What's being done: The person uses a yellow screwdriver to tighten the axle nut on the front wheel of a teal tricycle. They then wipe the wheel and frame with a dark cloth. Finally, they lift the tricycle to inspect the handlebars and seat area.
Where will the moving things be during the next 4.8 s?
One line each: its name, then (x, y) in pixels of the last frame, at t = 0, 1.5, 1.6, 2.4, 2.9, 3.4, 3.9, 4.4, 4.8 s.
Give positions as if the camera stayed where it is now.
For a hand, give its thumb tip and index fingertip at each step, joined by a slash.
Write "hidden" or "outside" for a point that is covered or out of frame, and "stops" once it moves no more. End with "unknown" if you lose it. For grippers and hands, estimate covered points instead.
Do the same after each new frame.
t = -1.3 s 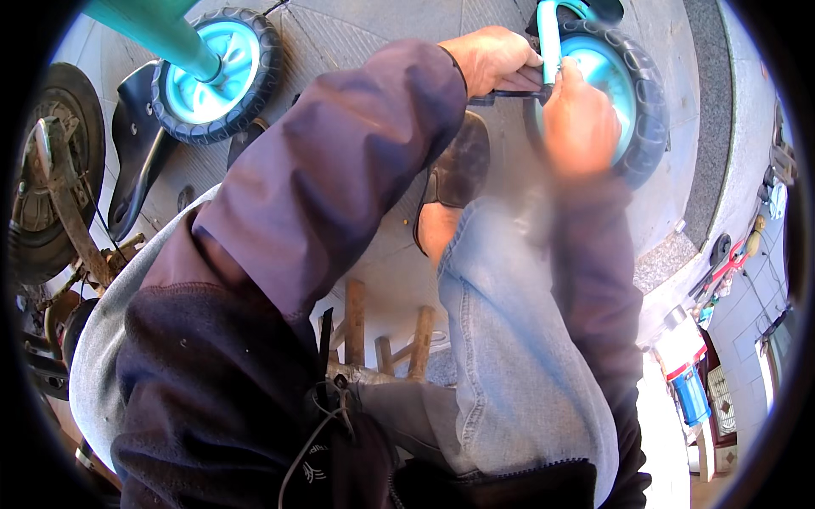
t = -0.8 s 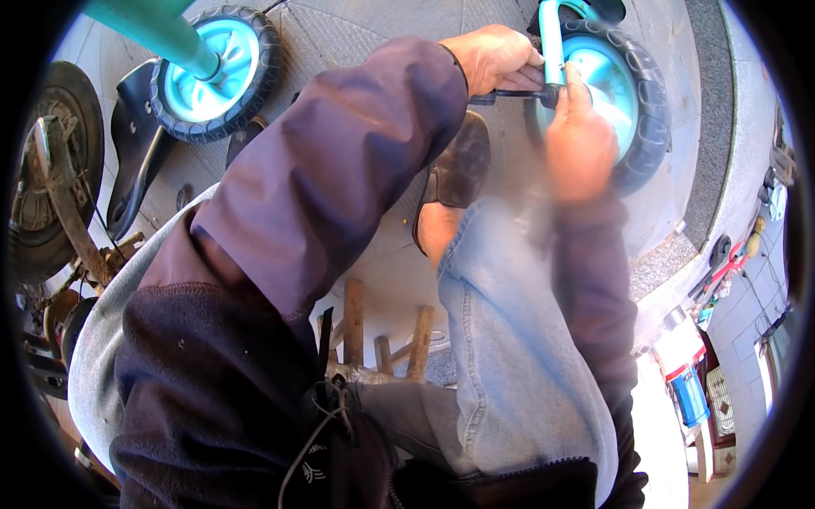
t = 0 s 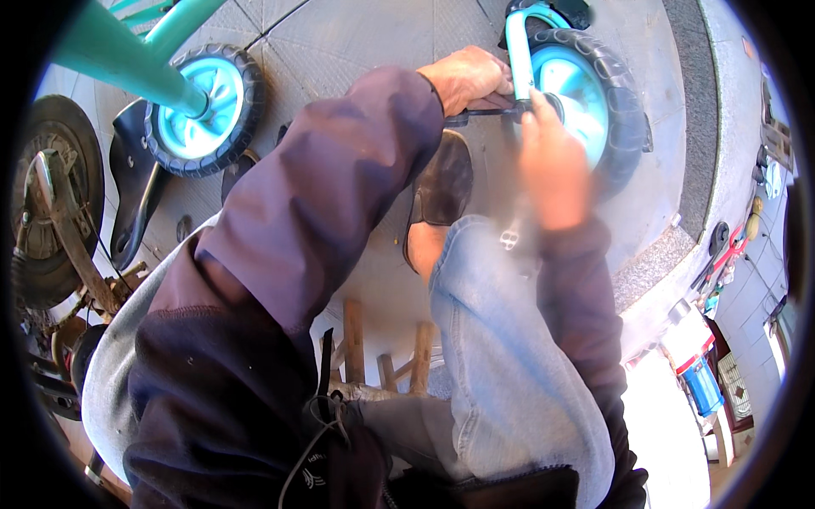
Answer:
teal tricycle: (520, 61) outside outside (522, 54) stops
left hand: (514, 87)/(518, 86) (505, 84)/(511, 89) (505, 85)/(512, 89) (496, 92)/(493, 96) (510, 124)/(513, 115) (512, 112)/(518, 102) (501, 79)/(500, 71) (514, 82)/(514, 82) (513, 85)/(519, 84)
right hand: (527, 117)/(532, 96) (524, 148)/(510, 157) (523, 149)/(509, 158) (531, 139)/(522, 135) (532, 125)/(528, 122) (538, 116)/(527, 112) (533, 107)/(531, 96) (536, 91)/(543, 82) (532, 89)/(539, 91)

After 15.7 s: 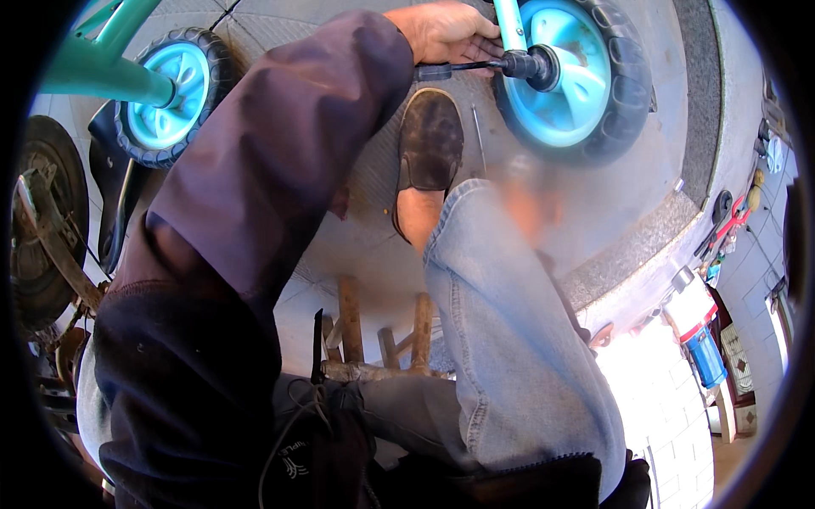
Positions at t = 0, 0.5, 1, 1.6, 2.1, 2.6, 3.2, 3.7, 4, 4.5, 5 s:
yellow-handled screwdriver: (485, 172) (491, 173) (635, 213) (673, 134) (664, 115) (659, 112) stops
teal tricycle: (509, 22) (502, 19) (495, 10) (495, 13) stops
right hand: (485, 188)/(501, 186) (496, 221)/(511, 204) (620, 258)/(640, 229) (706, 193)/(727, 178) (706, 169)/(723, 152) stops

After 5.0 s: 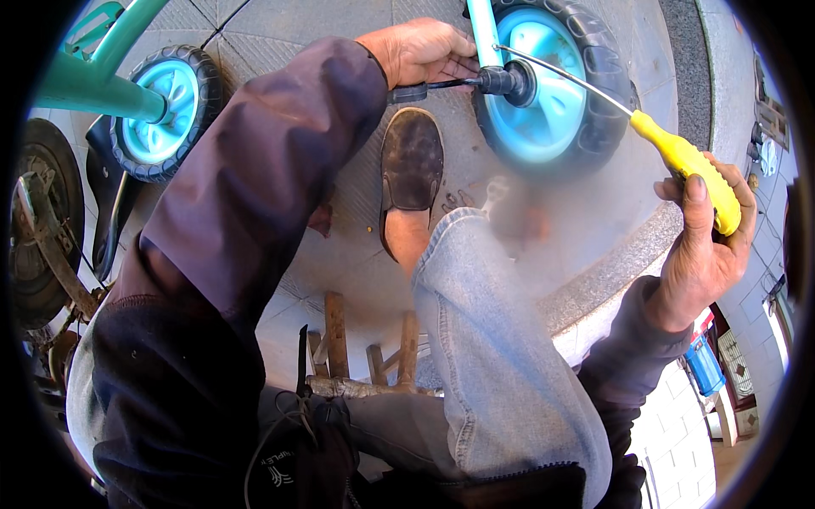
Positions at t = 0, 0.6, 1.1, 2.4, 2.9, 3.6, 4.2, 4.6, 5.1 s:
yellow-handled screwdriver: (641, 121) (643, 120) (640, 110) (644, 45) (641, 43) (638, 32) (633, 36) (637, 34) (641, 38)

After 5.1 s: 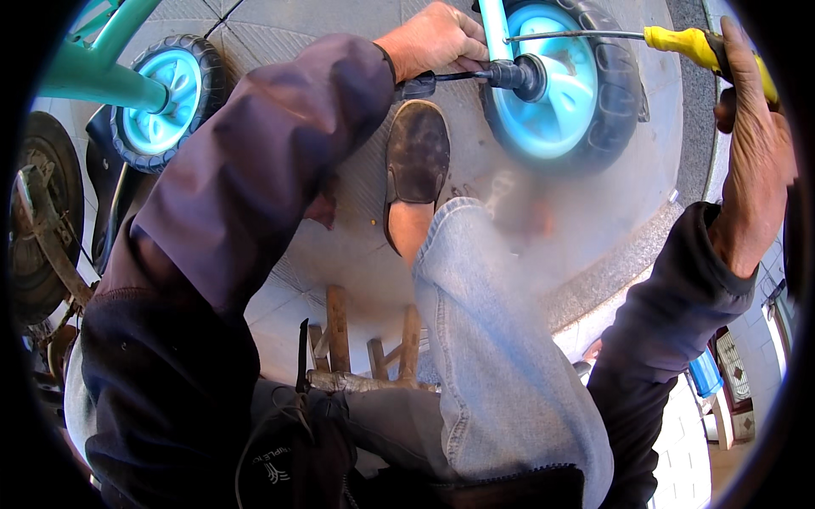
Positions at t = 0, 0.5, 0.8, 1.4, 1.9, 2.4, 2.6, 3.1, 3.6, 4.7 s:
yellow-handled screwdriver: (655, 37) (648, 36) (652, 30) (649, 41) (647, 32) (649, 33) (650, 32) (648, 34) (727, 79) (627, 143)
left hand: (482, 50)/(484, 49) (482, 50)/(484, 48) (480, 49)/(483, 47) (475, 48)/(480, 49) (481, 48)/(483, 47) (484, 45)/(487, 43) (483, 45)/(487, 45) (480, 50)/(483, 50) (487, 47)/(491, 53) (511, 61)/(489, 70)

